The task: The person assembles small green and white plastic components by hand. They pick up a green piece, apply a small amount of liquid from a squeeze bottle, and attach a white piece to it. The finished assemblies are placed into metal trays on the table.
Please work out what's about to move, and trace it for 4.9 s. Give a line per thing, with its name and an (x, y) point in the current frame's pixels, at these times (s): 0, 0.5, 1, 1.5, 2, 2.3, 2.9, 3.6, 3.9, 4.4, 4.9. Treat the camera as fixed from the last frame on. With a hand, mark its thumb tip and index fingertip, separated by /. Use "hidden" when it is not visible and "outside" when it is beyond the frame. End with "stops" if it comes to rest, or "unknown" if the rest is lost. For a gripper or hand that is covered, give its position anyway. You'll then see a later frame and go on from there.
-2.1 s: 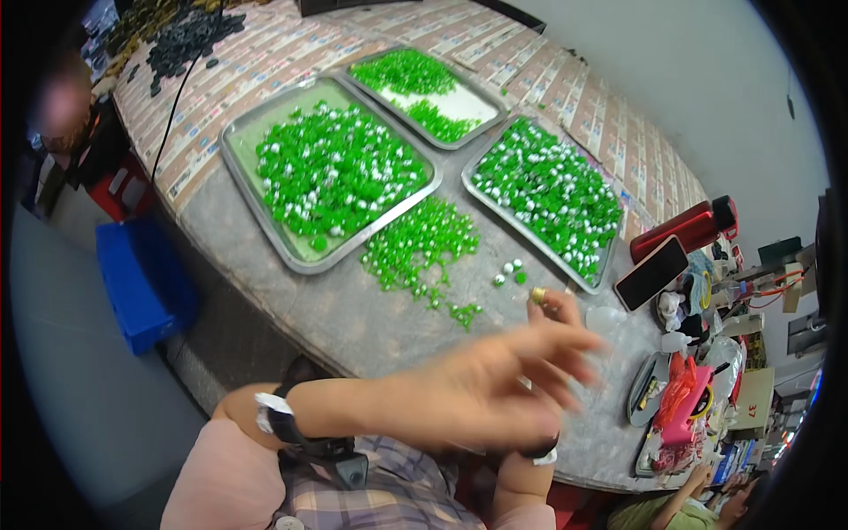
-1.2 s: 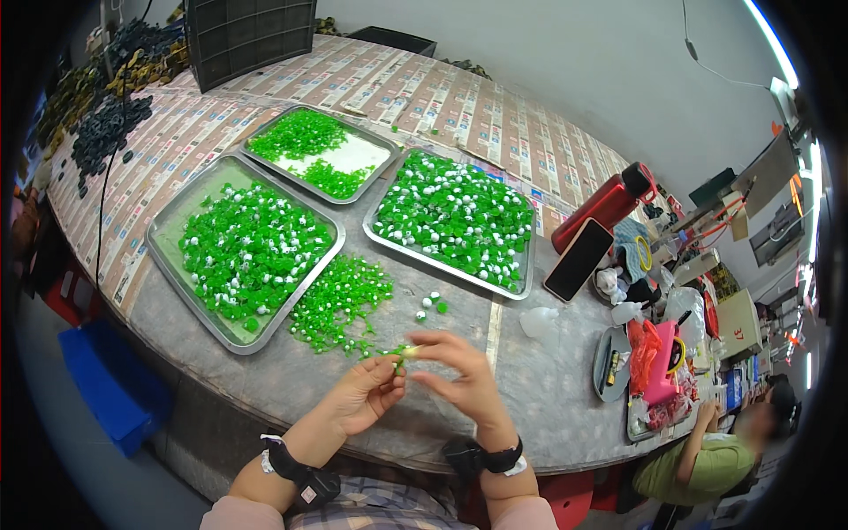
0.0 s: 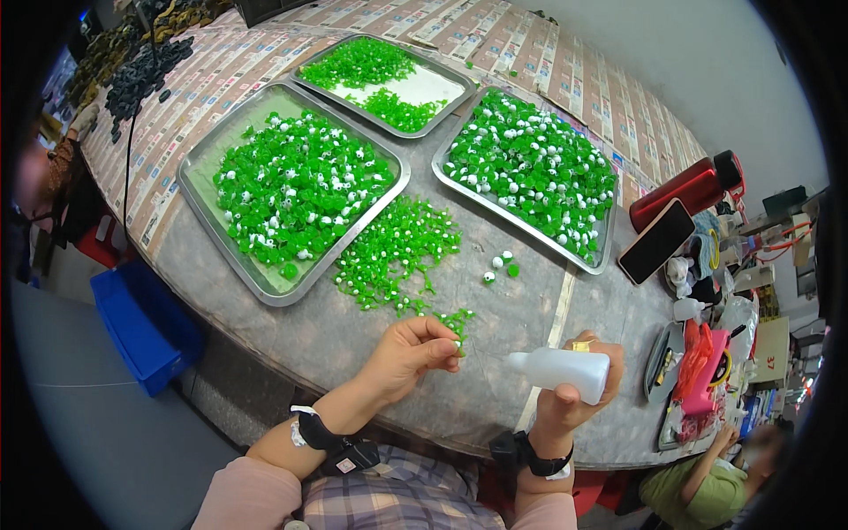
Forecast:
translucent squeeze bottle: (563, 371) (549, 367) (559, 365) (559, 365) (593, 339) (622, 296) (615, 308) stops
small green plastic piece: (458, 346) (461, 348) (461, 347) (462, 342) (457, 337) (450, 327) (448, 324) (468, 341) (464, 338) (460, 333) (460, 331)
round white and green plastic piece: (489, 277) (489, 277) (489, 277) (489, 277) (489, 277) (489, 277) (489, 277) (476, 345) (474, 339) stops
left hand: (448, 343)/(451, 342) (452, 344)/(453, 344) (452, 343)/(453, 345) (450, 346)/(453, 336) (445, 339)/(447, 329) (437, 325)/(438, 318) (435, 326)/(437, 318) (457, 336)/(462, 330) (454, 338)/(460, 332) (449, 332)/(455, 326) (447, 329)/(452, 323)
right hand: (548, 402)/(580, 351) (530, 390)/(565, 350) (544, 387)/(574, 346) (556, 390)/(573, 347) (595, 348)/(603, 327) (612, 299)/(624, 287) (521, 281)/(525, 271) (482, 353)/(491, 327) (476, 349)/(477, 325) (480, 337)/(477, 320) (474, 340)/(472, 324)

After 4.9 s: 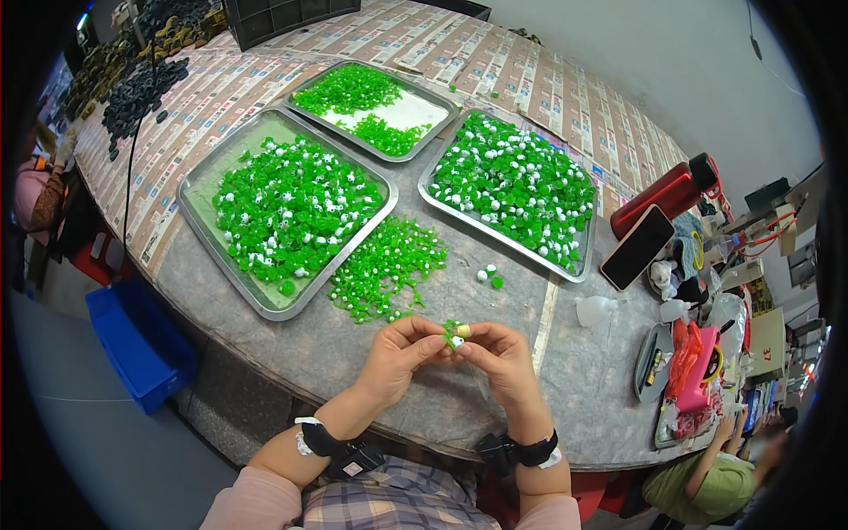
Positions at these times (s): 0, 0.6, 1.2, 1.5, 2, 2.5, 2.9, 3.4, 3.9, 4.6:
translucent squeeze bottle: (596, 311) (596, 311) (596, 311) (596, 311) (596, 311) (596, 311) (602, 302) (551, 359) (536, 358) (542, 353)
small green plastic piece: hidden hidden hidden hidden (474, 337) (447, 343) (452, 347) stops
left hand: (436, 337)/(441, 332) (443, 341)/(445, 339) (450, 357)/(442, 354) (320, 254)/(334, 244) (453, 350)/(457, 327) (433, 335)/(440, 330) (443, 343)/(449, 337) (442, 345)/(443, 342) (445, 347)/(446, 347) (442, 347)/(445, 349)
right hand: (462, 347)/(459, 332) (465, 347)/(466, 334) (467, 350)/(458, 337) (477, 331)/(482, 321) (483, 337)/(486, 334) (640, 311)/(644, 310) (597, 305)/(598, 293) (551, 380)/(564, 341) (522, 376)/(549, 338) (536, 369)/(560, 334)

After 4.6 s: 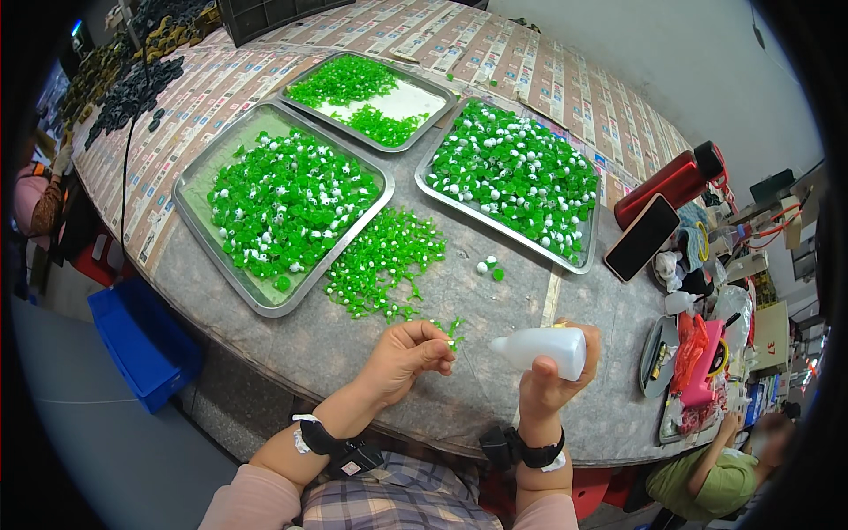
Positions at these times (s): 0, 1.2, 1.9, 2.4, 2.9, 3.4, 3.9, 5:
translucent squeeze bottle: (543, 350) (600, 300) (598, 304) (598, 304) (598, 304) (598, 304) (598, 304) (572, 335)
small green plastic piece: hidden hidden hidden hidden hidden hidden (467, 325) (447, 337)
round white and green plastic piece: (497, 274) (497, 274) (489, 311) (467, 334) (468, 344) hidden hidden hidden
left hand: (441, 343)/(444, 344) (440, 340)/(439, 331) (439, 338)/(443, 332) (439, 337)/(441, 329) (453, 353)/(450, 346) (385, 299)/(391, 291) (438, 331)/(441, 310) (436, 336)/(440, 329)
right hand: (537, 367)/(562, 329) (599, 299)/(617, 287) (492, 318)/(495, 300) (472, 341)/(475, 324) (475, 346)/(468, 329) (489, 318)/(483, 307) (473, 324)/(475, 319) (567, 357)/(586, 320)

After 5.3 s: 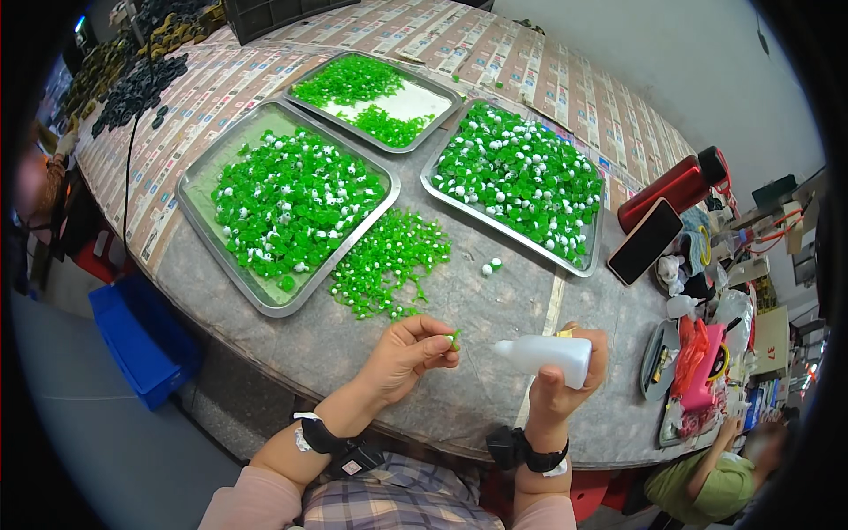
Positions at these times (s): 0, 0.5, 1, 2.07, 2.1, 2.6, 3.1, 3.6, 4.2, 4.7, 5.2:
translucent squeeze bottle: (549, 356) (537, 357) (543, 351) (610, 292) (610, 298) (600, 310) stops
small green plastic piece: (454, 341) (454, 342) (453, 340) (453, 337) (452, 337) (450, 332) (460, 360) (449, 340) (453, 335) (457, 342) (442, 330)
round white and green plastic piece: (496, 264) (496, 264) (496, 264) (496, 264) (496, 264) (496, 264) (478, 328) (463, 343) (469, 336) (464, 343) (447, 323)
left hand: (444, 340)/(445, 333) (444, 341)/(446, 335) (441, 339)/(445, 337) (440, 338)/(443, 327) (440, 338)/(442, 328) (439, 334)/(442, 325) (449, 355)/(455, 348) (436, 340)/(443, 333) (438, 335)/(442, 328) (451, 349)/(451, 344) (419, 323)/(420, 318)
right hand: (538, 376)/(566, 341) (523, 368)/(552, 340) (543, 362)/(560, 343) (600, 299)/(613, 286) (599, 301)/(613, 287) (515, 263)/(513, 251) (482, 330)/(486, 314) (470, 350)/(467, 335) (475, 343)/(478, 327) (473, 344)/(467, 329) (474, 333)/(468, 324)

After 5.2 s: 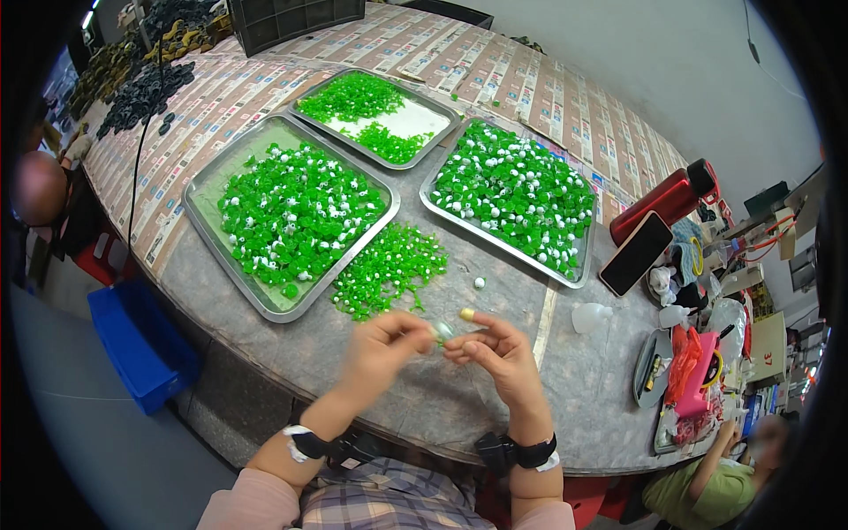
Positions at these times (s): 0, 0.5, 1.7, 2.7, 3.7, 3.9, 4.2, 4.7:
translucent squeeze bottle: (591, 318) (591, 318) (574, 328) (537, 363) (536, 361) (590, 315) (604, 316) (601, 318)
left hand: (417, 330)/(418, 325) (396, 310)/(407, 299) (442, 346)/(450, 339) (445, 353)/(448, 352) (447, 359)/(446, 350) (442, 353)/(443, 344) (440, 347)/(440, 339) (440, 343)/(440, 338)
right hand: (469, 340)/(464, 331) (458, 348)/(462, 335) (565, 338)/(579, 316) (524, 375)/(551, 344) (535, 371)/(556, 342) (589, 320)/(599, 309) (596, 312)/(611, 302) (483, 293)/(495, 280)

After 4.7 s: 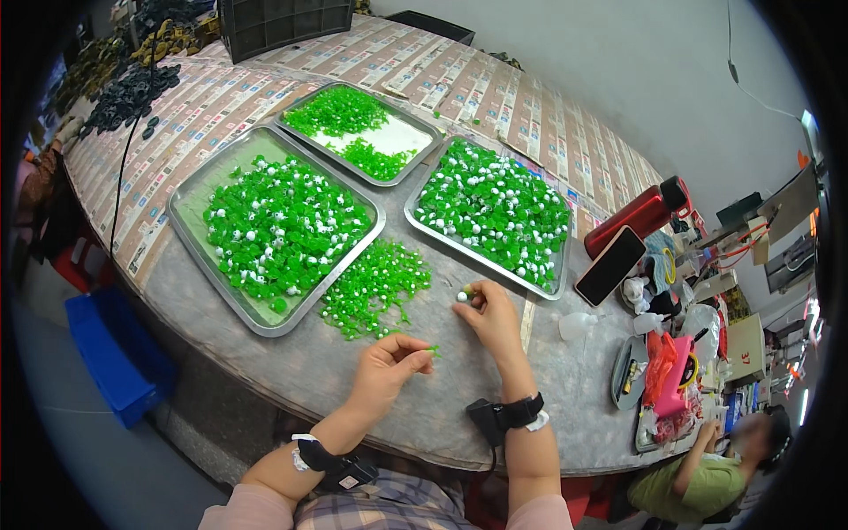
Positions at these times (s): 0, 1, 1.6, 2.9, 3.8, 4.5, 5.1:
round white and green plastic piece: (462, 297) (454, 355) (447, 358) hidden hidden hidden hidden
left hand: (425, 354)/(425, 349) (428, 358)/(430, 352) (429, 363)/(429, 358) (333, 272)/(325, 254) (380, 285)/(381, 277) (401, 266)/(406, 251) (388, 253)/(392, 239)
right hand: (463, 305)/(474, 292) (455, 361)/(458, 346) (449, 366)/(451, 354) (477, 271)/(485, 260) (466, 283)/(470, 284) (481, 128)/(474, 114) (447, 159)/(444, 149)

